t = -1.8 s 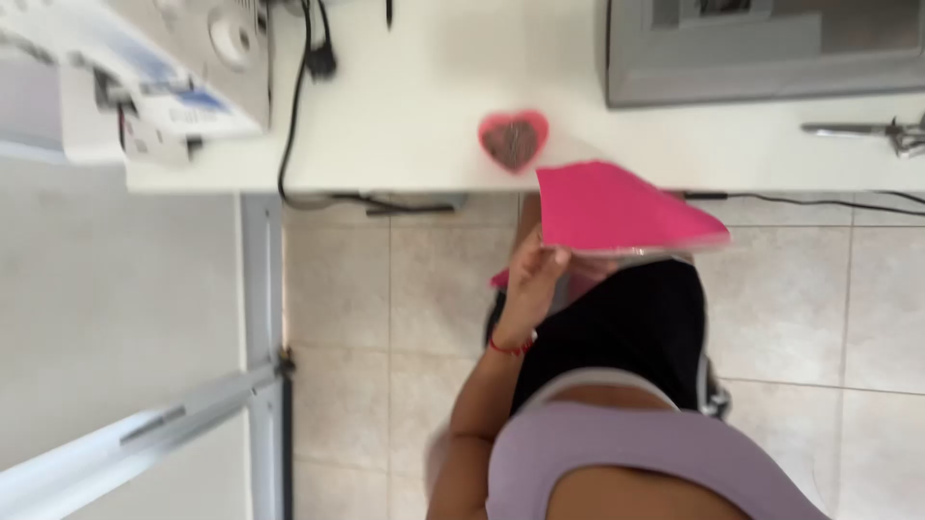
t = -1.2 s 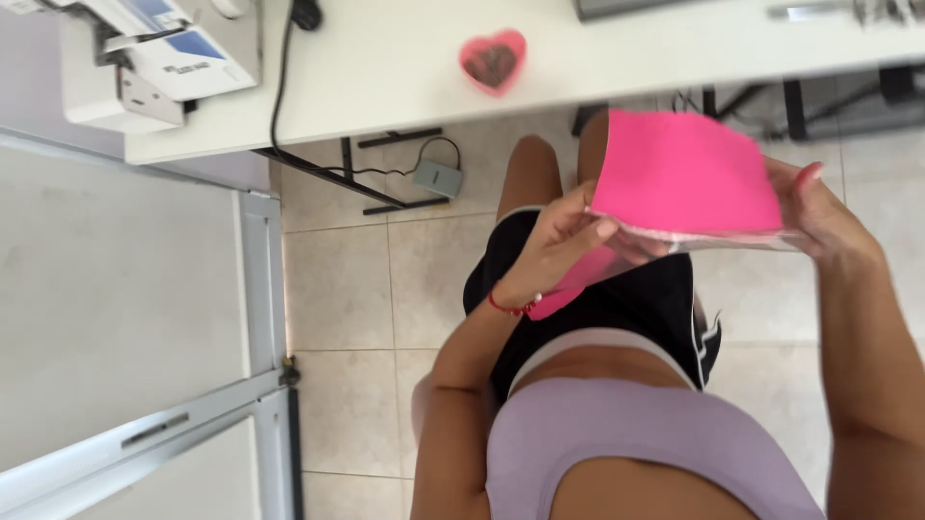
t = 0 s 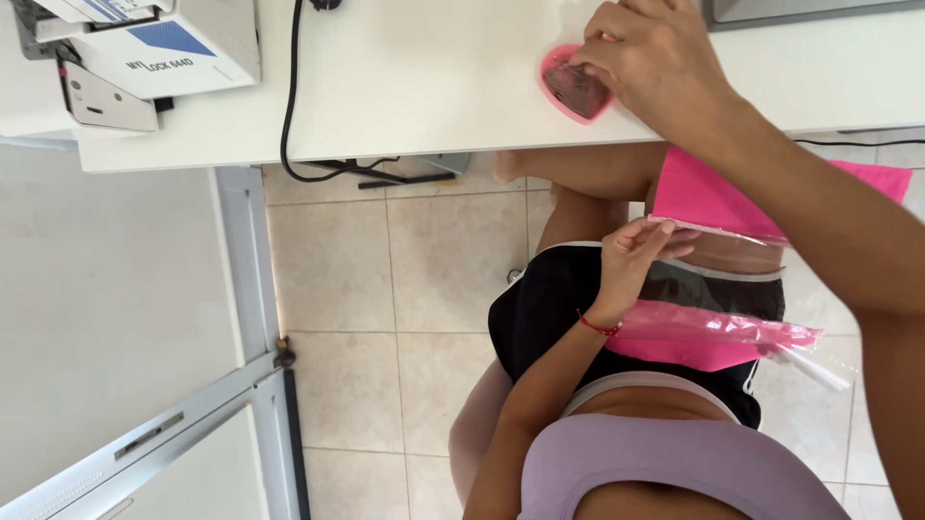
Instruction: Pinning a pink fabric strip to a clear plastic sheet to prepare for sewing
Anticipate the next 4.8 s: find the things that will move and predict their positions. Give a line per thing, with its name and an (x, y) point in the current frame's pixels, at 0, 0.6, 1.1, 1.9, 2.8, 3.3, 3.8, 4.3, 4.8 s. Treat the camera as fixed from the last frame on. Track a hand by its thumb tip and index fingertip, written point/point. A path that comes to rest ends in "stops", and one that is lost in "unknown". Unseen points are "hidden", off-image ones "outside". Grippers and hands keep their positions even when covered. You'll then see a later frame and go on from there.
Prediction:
metal sewing pin: hidden hidden (579, 89) (589, 68) (697, 201) (695, 198) (690, 199) (687, 199) (682, 202)
left hand: (672, 226)/(679, 228) (658, 222)/(665, 228) (664, 222)/(672, 226) (667, 221)/(671, 223) (687, 209)/(689, 205) (683, 208)/(680, 205) (680, 209)/(674, 203) (676, 208)/(685, 202) (676, 207)/(689, 201)
right hand: (581, 54)/(582, 61) (590, 48)/(590, 73) (592, 77)/(583, 66) (603, 61)/(594, 63) (715, 198)/(708, 195) (718, 187)/(705, 191) (705, 192)/(716, 208) (707, 192)/(699, 189) (701, 198)/(696, 193)

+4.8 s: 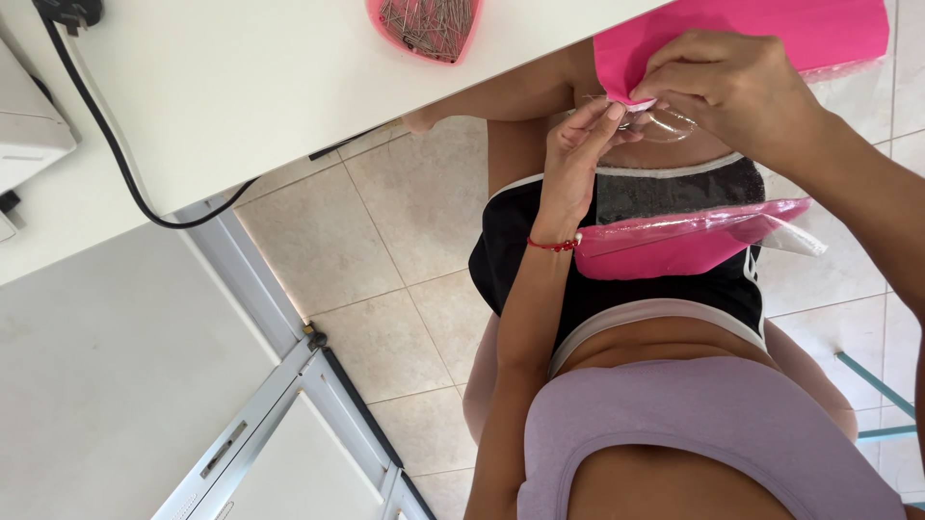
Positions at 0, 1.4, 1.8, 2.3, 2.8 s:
pink fabric and clear plastic panel: (701, 147) (692, 153) (685, 153) (680, 154) (675, 154)
left hand: (619, 111)/(636, 95) (621, 111)/(624, 96) (614, 117)/(619, 102) (614, 118)/(616, 109) (610, 120)/(613, 109)
right hand: (649, 88)/(641, 84) (645, 141)/(643, 60) (663, 146)/(633, 113) (665, 141)/(627, 117) (667, 137)/(627, 121)

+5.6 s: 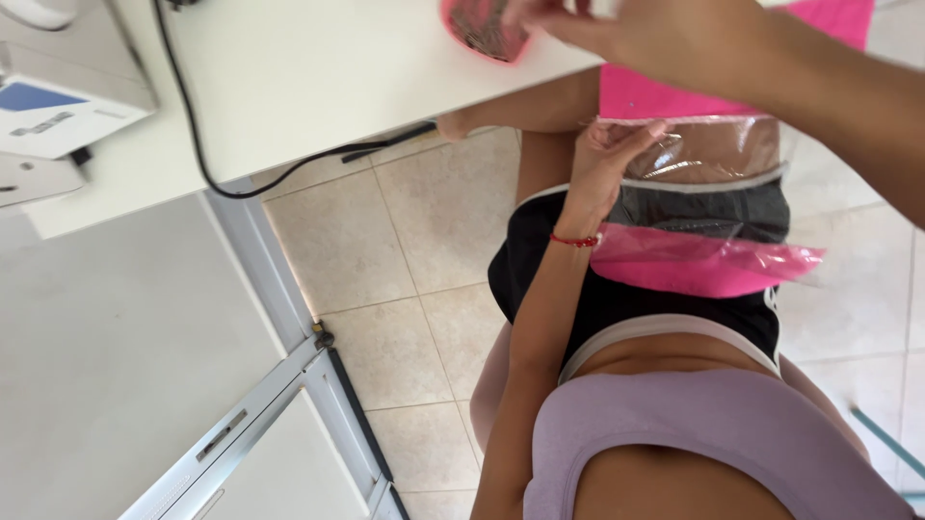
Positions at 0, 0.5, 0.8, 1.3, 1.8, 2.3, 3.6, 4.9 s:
pink fabric and clear plastic panel: (705, 159) (706, 170) (705, 170) (708, 171) (711, 172) (712, 172) (714, 174) (826, 274)
left hand: (661, 133)/(659, 118) (667, 142)/(663, 122) (666, 141)/(657, 118) (672, 138)/(666, 119) (669, 142)/(666, 122) (667, 144)/(663, 124) (667, 142)/(666, 130) (674, 285)/(687, 280)
right hand: (523, 13)/(574, 16) (678, 110)/(683, 105) (675, 109)/(685, 107) (684, 106)/(684, 110) (686, 105)/(690, 107) (686, 110)/(684, 111) (680, 124)/(691, 121) unknown

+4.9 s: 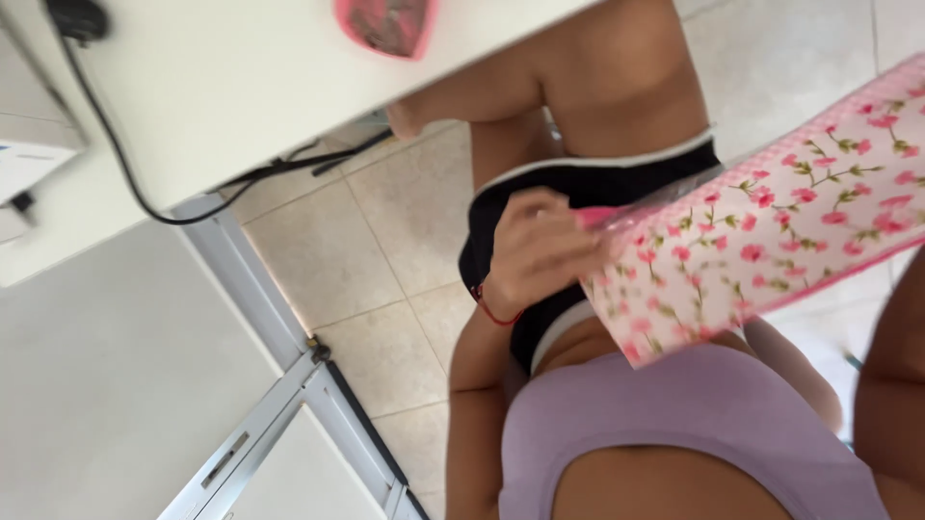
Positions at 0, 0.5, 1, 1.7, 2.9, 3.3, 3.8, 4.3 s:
pink fabric and clear plastic panel: (737, 231) (750, 210) (676, 154) (599, 152) (560, 115) (564, 106) stops
left hand: (598, 261)/(610, 254) (623, 288)/(617, 287) (571, 185)/(572, 168) (583, 96)/(575, 77) (608, 121)/(596, 80) (629, 116)/(619, 70) (615, 123)/(605, 75) (601, 119)/(605, 75)

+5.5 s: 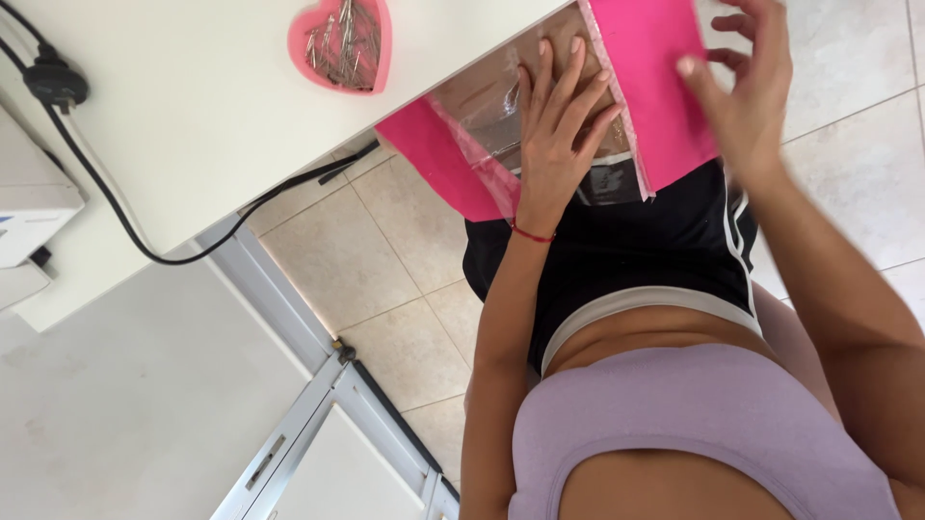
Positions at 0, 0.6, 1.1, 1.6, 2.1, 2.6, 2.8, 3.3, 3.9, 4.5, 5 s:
metal sewing pin: hidden hidden hidden hidden hidden hidden (585, 65) (633, 80) stops
left hand: (621, 101)/(607, 70) (616, 98)/(602, 58) (614, 93)/(601, 76) (606, 93)/(597, 64) (606, 96)/(593, 76) (611, 100)/(599, 79) (616, 103)/(599, 62) (614, 116)/(595, 71) (606, 120)/(594, 90) stops
right hand: (678, 54)/(698, 24) (668, 13)/(672, 22) (337, 13)/outside outside/(365, 6) (307, 19)/(307, 21) unknown

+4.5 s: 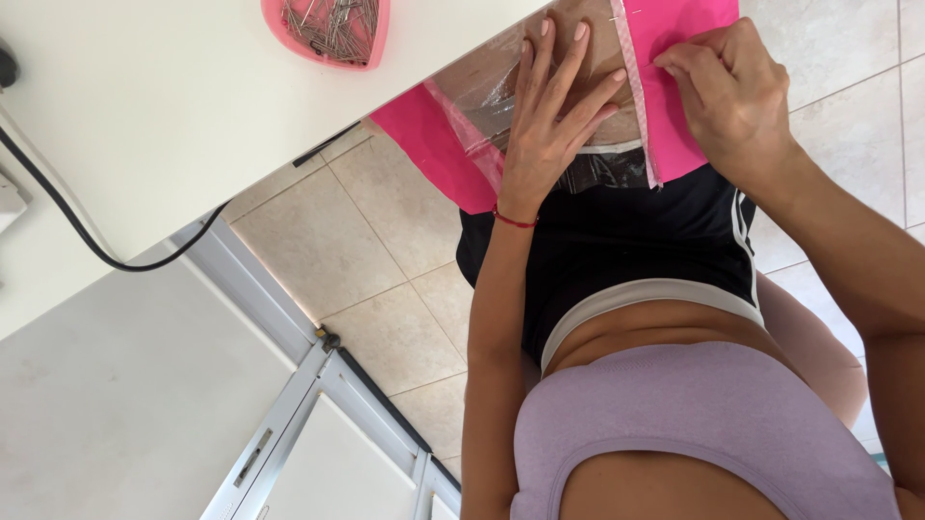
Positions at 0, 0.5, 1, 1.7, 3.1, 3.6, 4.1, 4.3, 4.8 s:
right hand: (678, 43)/(674, 52) (677, 40)/(672, 53) (679, 45)/(667, 58) (671, 36)/(660, 53) (657, 41)/(660, 58) (662, 49)/(663, 61) (680, 47)/(671, 62) (675, 48)/(670, 64) (720, 17)/(735, 24)

